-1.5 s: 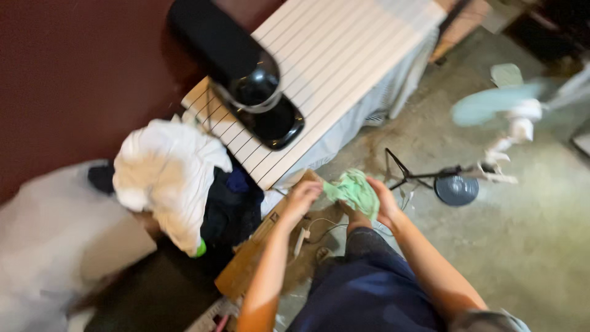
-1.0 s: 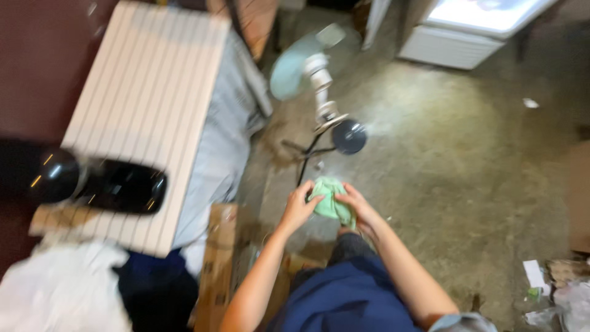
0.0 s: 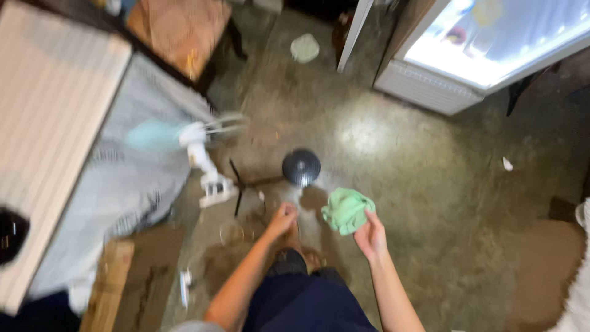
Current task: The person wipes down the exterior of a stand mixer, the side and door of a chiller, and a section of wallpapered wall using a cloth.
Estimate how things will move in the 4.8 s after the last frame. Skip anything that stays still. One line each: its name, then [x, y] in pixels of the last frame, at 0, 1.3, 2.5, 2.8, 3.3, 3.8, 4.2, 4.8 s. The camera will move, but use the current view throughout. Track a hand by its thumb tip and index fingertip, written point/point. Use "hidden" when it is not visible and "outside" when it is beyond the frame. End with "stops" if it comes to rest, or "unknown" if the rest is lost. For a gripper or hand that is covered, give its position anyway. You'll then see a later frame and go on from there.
green cloth: [348, 210] [329, 17] outside stops
left hand: [302, 210]/[300, 203] [265, 50]/[265, 51] outside outside outside outside outside outside
right hand: [367, 213]/[360, 201] outside/[334, 4] outside outside outside outside outside outside

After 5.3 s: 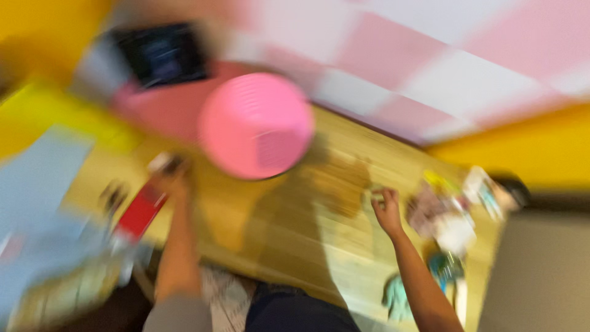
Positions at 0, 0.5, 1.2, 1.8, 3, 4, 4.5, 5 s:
small translucent plastic container: [454, 232] [454, 232] [454, 232] [454, 232] [454, 232] [447, 241] outside [314, 320]
clear bottle of brown liquid with white cap: [168, 166] [388, 256] [527, 313] outside outside outside outside outside
small squeeze bottle with pink nozzle: [477, 202] [477, 202] [428, 255] [429, 319] outside outside outside outside
white tube: [480, 223] [480, 223] [480, 223] [480, 223] [390, 318] outside outside outside
left hand: [217, 155]/[196, 145] [343, 256]/[330, 232] [433, 290]/[432, 263] outside/[418, 324] outside outside outside outside
right hand: [374, 199]/[376, 191] [473, 236]/[492, 230] [427, 253]/[425, 245] [420, 207]/[422, 190] [386, 315]/[395, 309] [438, 210]/[442, 209] outside [309, 288]/[309, 289]

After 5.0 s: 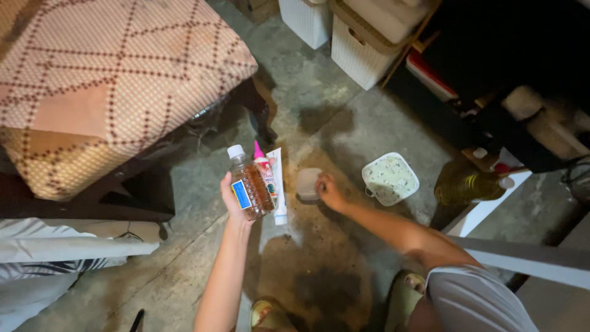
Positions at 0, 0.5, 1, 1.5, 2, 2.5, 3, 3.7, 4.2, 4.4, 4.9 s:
small translucent plastic container: [309, 184] [305, 209] stops
clear bottle of brown liquid with white cap: [250, 187] [254, 199] [272, 191] [300, 207] [311, 211] [314, 216] [300, 207] [294, 210] [289, 210] [284, 208] [281, 204]
small squeeze bottle with pink nozzle: [265, 175] [268, 184] [287, 173] [314, 183] [321, 178] [337, 169] [413, 134] [415, 140] [438, 116] [440, 126] [442, 137]
white tube: [277, 186] [287, 203] [311, 194] [328, 203] [323, 187] [340, 166] [432, 131] [427, 130] [436, 110] [460, 103] [458, 104]
left hand: [227, 172]/[261, 170] [234, 181]/[265, 179] [253, 172]/[282, 171] [283, 187]/[309, 189] [304, 196]/[315, 188] [309, 199]/[323, 190] [292, 194]/[301, 173] [287, 187]/[302, 179] [280, 189]/[300, 184] [274, 188]/[294, 183] [272, 184]/[292, 180]
right hand: [317, 188]/[316, 187] [383, 137]/[380, 139] [352, 189]/[348, 177] [323, 189]/[317, 170] [321, 192]/[319, 177] [334, 181]/[329, 159] [402, 149]/[420, 140] [409, 137]/[407, 136] [430, 109]/[434, 110] [430, 115]/[444, 116] [435, 120]/[445, 123]

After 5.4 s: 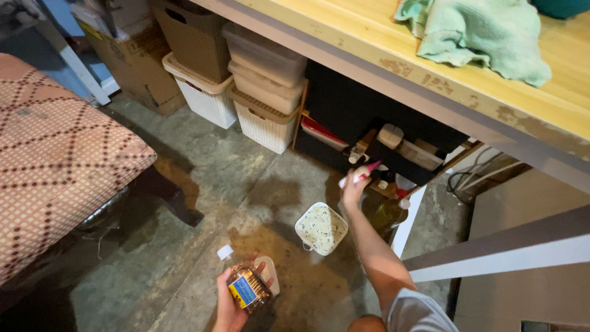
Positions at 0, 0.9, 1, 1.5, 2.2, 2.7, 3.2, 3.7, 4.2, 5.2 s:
small translucent plastic container: [267, 274] [267, 274] [267, 274] [267, 274] [281, 262] [288, 201] [391, 133] hidden hidden hidden
clear bottle of brown liquid with white cap: [245, 283] [260, 263] [266, 260] [418, 117] hidden hidden hidden hidden hidden hidden
square floral pot holder: [321, 228] [321, 228] [321, 228] [321, 228] [321, 228] [321, 228] [321, 228] [325, 222] [303, 187] hidden
left hand: [228, 267]/[250, 256] [266, 269]/[257, 247] [278, 269]/[260, 237] [248, 250]/[227, 227] [276, 272]/[272, 272] [267, 255]/[266, 248] [253, 256]/[258, 250] [244, 254]/[250, 248] [265, 261]/[260, 255] [222, 191]/[204, 190]
right hand: [352, 166]/[363, 167] [325, 191]/[318, 190] [299, 212]/[289, 210] [422, 107]/[427, 106] [292, 267]/[289, 262] [305, 208]/[302, 200] [389, 146]/[404, 145] [320, 221]/[330, 198] [314, 201]/[303, 198] unknown

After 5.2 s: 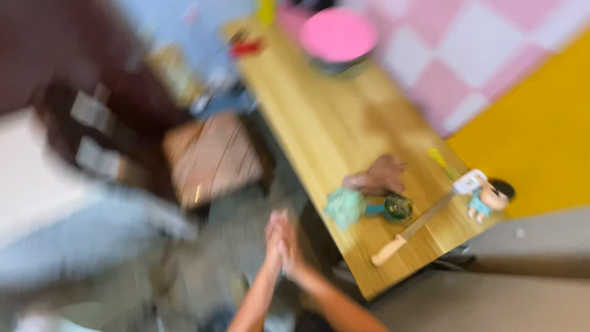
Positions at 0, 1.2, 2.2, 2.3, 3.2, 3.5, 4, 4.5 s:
left hand: [277, 228]/[274, 223] outside unknown
right hand: [281, 247]/[280, 230] outside unknown

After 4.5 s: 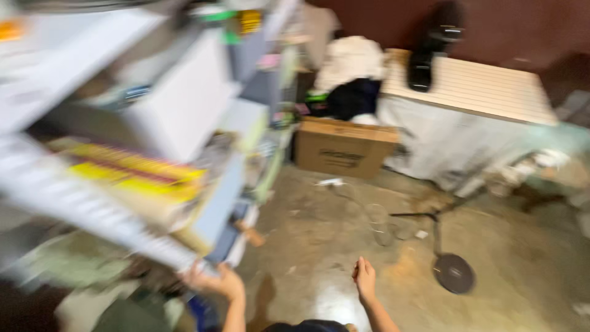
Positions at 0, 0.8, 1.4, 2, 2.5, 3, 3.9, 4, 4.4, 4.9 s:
left hand: [218, 257]/[197, 258] [477, 271]/[494, 260] outside outside outside outside outside outside outside outside
right hand: [356, 254]/[353, 268] [477, 253]/[446, 232] outside outside outside outside outside outside outside outside

